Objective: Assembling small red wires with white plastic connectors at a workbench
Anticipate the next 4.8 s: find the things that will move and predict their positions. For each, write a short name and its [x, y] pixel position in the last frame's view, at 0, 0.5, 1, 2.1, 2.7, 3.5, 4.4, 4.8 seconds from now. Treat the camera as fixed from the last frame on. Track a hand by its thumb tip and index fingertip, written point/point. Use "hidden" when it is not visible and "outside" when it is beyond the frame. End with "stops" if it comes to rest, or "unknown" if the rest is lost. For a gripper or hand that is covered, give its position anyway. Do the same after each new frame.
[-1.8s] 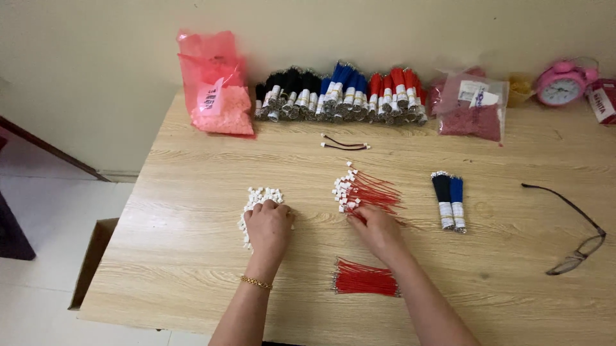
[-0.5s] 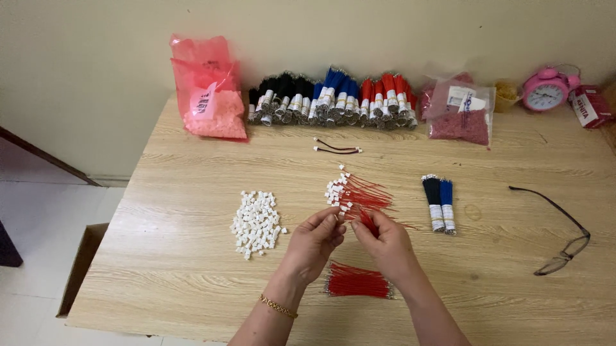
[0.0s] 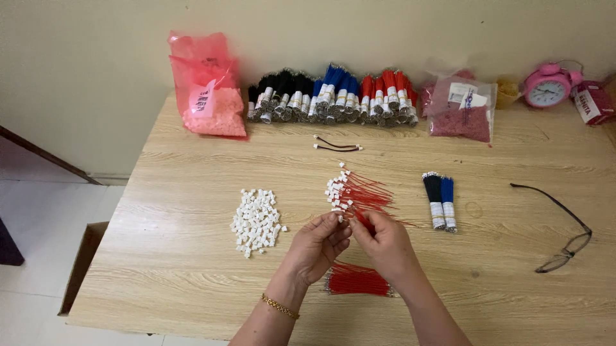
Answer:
small bunch of red wires: [365, 222] [365, 224] [362, 224] [358, 218] [366, 202] [361, 220] [364, 219] [366, 219]
white plastic connector: [284, 228] [284, 228] [284, 228] [284, 228] hidden hidden hidden [342, 214]
left hand: [334, 216]/[341, 215] [335, 216]/[338, 217] [335, 216]/[338, 218] [337, 221]/[332, 209] [293, 226]/[292, 223] [342, 220]/[344, 217] [338, 216]/[343, 220] [337, 215]/[341, 217]
right hand: [350, 221]/[349, 224] [351, 224]/[352, 228] [349, 223]/[355, 224] [350, 218]/[351, 218] [363, 209]/[360, 195] [347, 226]/[349, 230] [348, 221]/[349, 223] [348, 220]/[348, 218]

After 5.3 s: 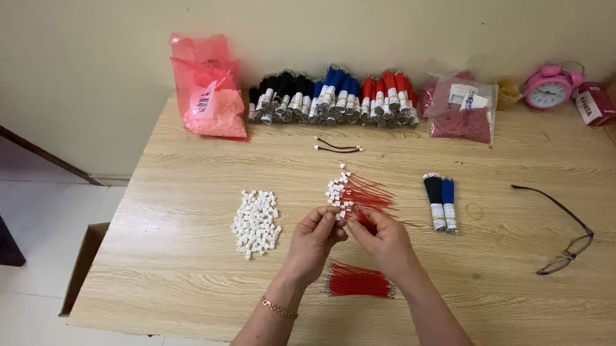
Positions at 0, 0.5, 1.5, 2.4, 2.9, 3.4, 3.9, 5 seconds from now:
white plastic connector: hidden hidden hidden hidden hidden hidden [328, 209] [338, 218]
left hand: [332, 212]/[340, 211] [332, 215]/[341, 214] [278, 219]/[272, 212] [302, 225]/[302, 219] [305, 224]/[302, 218] [306, 223]/[303, 217] [332, 216]/[331, 204] [334, 222]/[334, 212]

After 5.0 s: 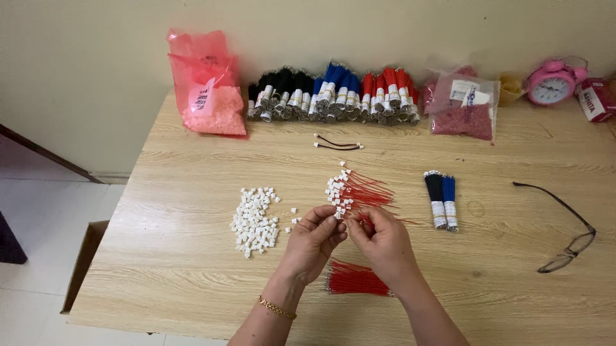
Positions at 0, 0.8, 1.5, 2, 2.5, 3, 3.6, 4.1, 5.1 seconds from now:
white plastic connector: [299, 219] [299, 219] [321, 217] [338, 215] [335, 214] [337, 215] [341, 216] [340, 215] [337, 226]
left hand: [334, 220]/[333, 211] [341, 216]/[343, 209] [301, 220]/[301, 216] [332, 219]/[339, 209] [333, 218]/[338, 210] [332, 215]/[333, 215] [335, 219]/[335, 212] [334, 219]/[337, 212] [295, 211]/[293, 205]
right hand: [349, 224]/[348, 223] [363, 214]/[361, 212] [355, 221]/[352, 219] [350, 224]/[349, 220] [350, 222]/[350, 218] [350, 223]/[348, 222] [350, 224]/[350, 224] [346, 223]/[348, 218] [361, 217]/[360, 211]

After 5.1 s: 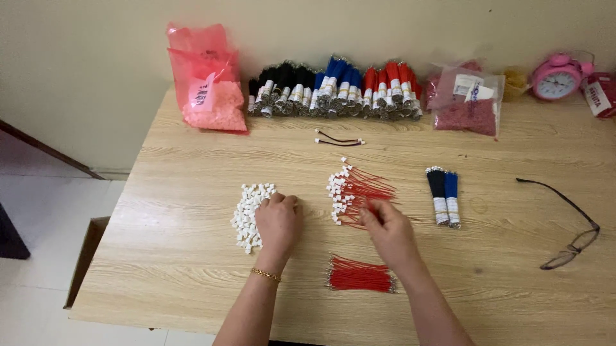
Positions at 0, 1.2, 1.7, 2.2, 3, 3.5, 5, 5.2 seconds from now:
small bunch of red wires: [376, 215] [367, 222] [364, 224] [358, 224] [364, 217] stops
white plastic connector: [294, 216] [294, 216] [294, 216] [294, 216] hidden hidden [344, 215] [342, 214]
left hand: [297, 208]/[295, 202] [335, 218]/[337, 210] [337, 216]/[343, 209] [337, 220]/[340, 213] [321, 222]/[320, 212] [345, 217]/[345, 213] [338, 215]/[341, 207] [337, 217]/[339, 210]
right hand: [364, 214]/[363, 207] [352, 222]/[351, 220] [351, 224]/[352, 220] [349, 227]/[348, 219] [352, 216]/[351, 214] [347, 224]/[346, 223] stops

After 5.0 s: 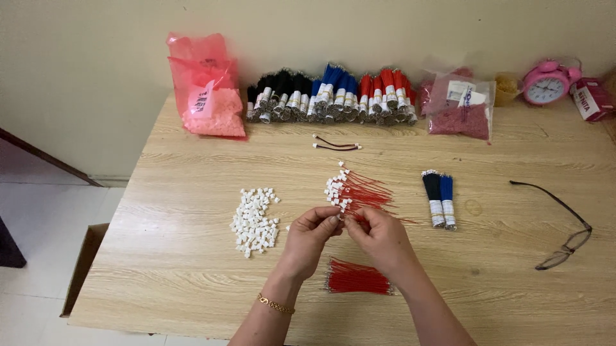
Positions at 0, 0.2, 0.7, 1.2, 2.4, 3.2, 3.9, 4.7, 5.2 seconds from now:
small bunch of red wires: [363, 223] [362, 222] [358, 222] [360, 209] [364, 223] [364, 223] [366, 219] [367, 224] [363, 224]
white plastic connector: [288, 228] [288, 228] [288, 228] hidden [338, 219] hidden hidden [337, 216] [335, 216]
left hand: [335, 218]/[338, 210] [334, 219]/[336, 212] [339, 221]/[341, 215] [289, 228]/[291, 224] [336, 219]/[336, 207] [340, 219]/[340, 212] [338, 218]/[341, 217] [336, 217]/[334, 209] [331, 217]/[327, 204]
right hand: [345, 223]/[347, 226] [344, 222]/[346, 226] [346, 225]/[346, 226] [355, 211]/[352, 208] [345, 224]/[345, 220] [345, 221]/[343, 221] [352, 213]/[351, 217] [345, 222]/[347, 220] [345, 224]/[347, 223]

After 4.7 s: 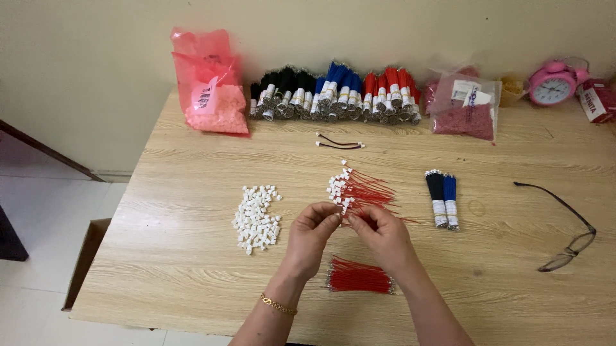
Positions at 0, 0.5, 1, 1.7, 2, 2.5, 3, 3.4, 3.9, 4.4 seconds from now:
small bunch of red wires: [371, 223] [366, 223] [362, 224] [373, 208] [372, 214] [370, 222] [369, 224] [368, 225] [367, 224] [363, 221]
white plastic connector: [341, 214] [338, 215] [341, 216] [322, 207] [321, 208] [321, 208] hidden hidden hidden hidden
left hand: [339, 216]/[337, 208] [334, 215]/[330, 202] [338, 217]/[333, 208] [327, 211]/[328, 203] [280, 198]/[279, 196] [287, 203]/[289, 202] [339, 217]/[343, 207] [337, 217]/[342, 209] [339, 218]/[344, 211] [343, 214]/[348, 207]
right hand: [348, 221]/[350, 219] [348, 223]/[350, 221] [346, 221]/[353, 222] [367, 206]/[366, 204] [359, 215]/[358, 215] [353, 220]/[353, 216] [348, 222]/[348, 221] [351, 221]/[352, 222] [354, 218]/[359, 221] [350, 221]/[350, 221]

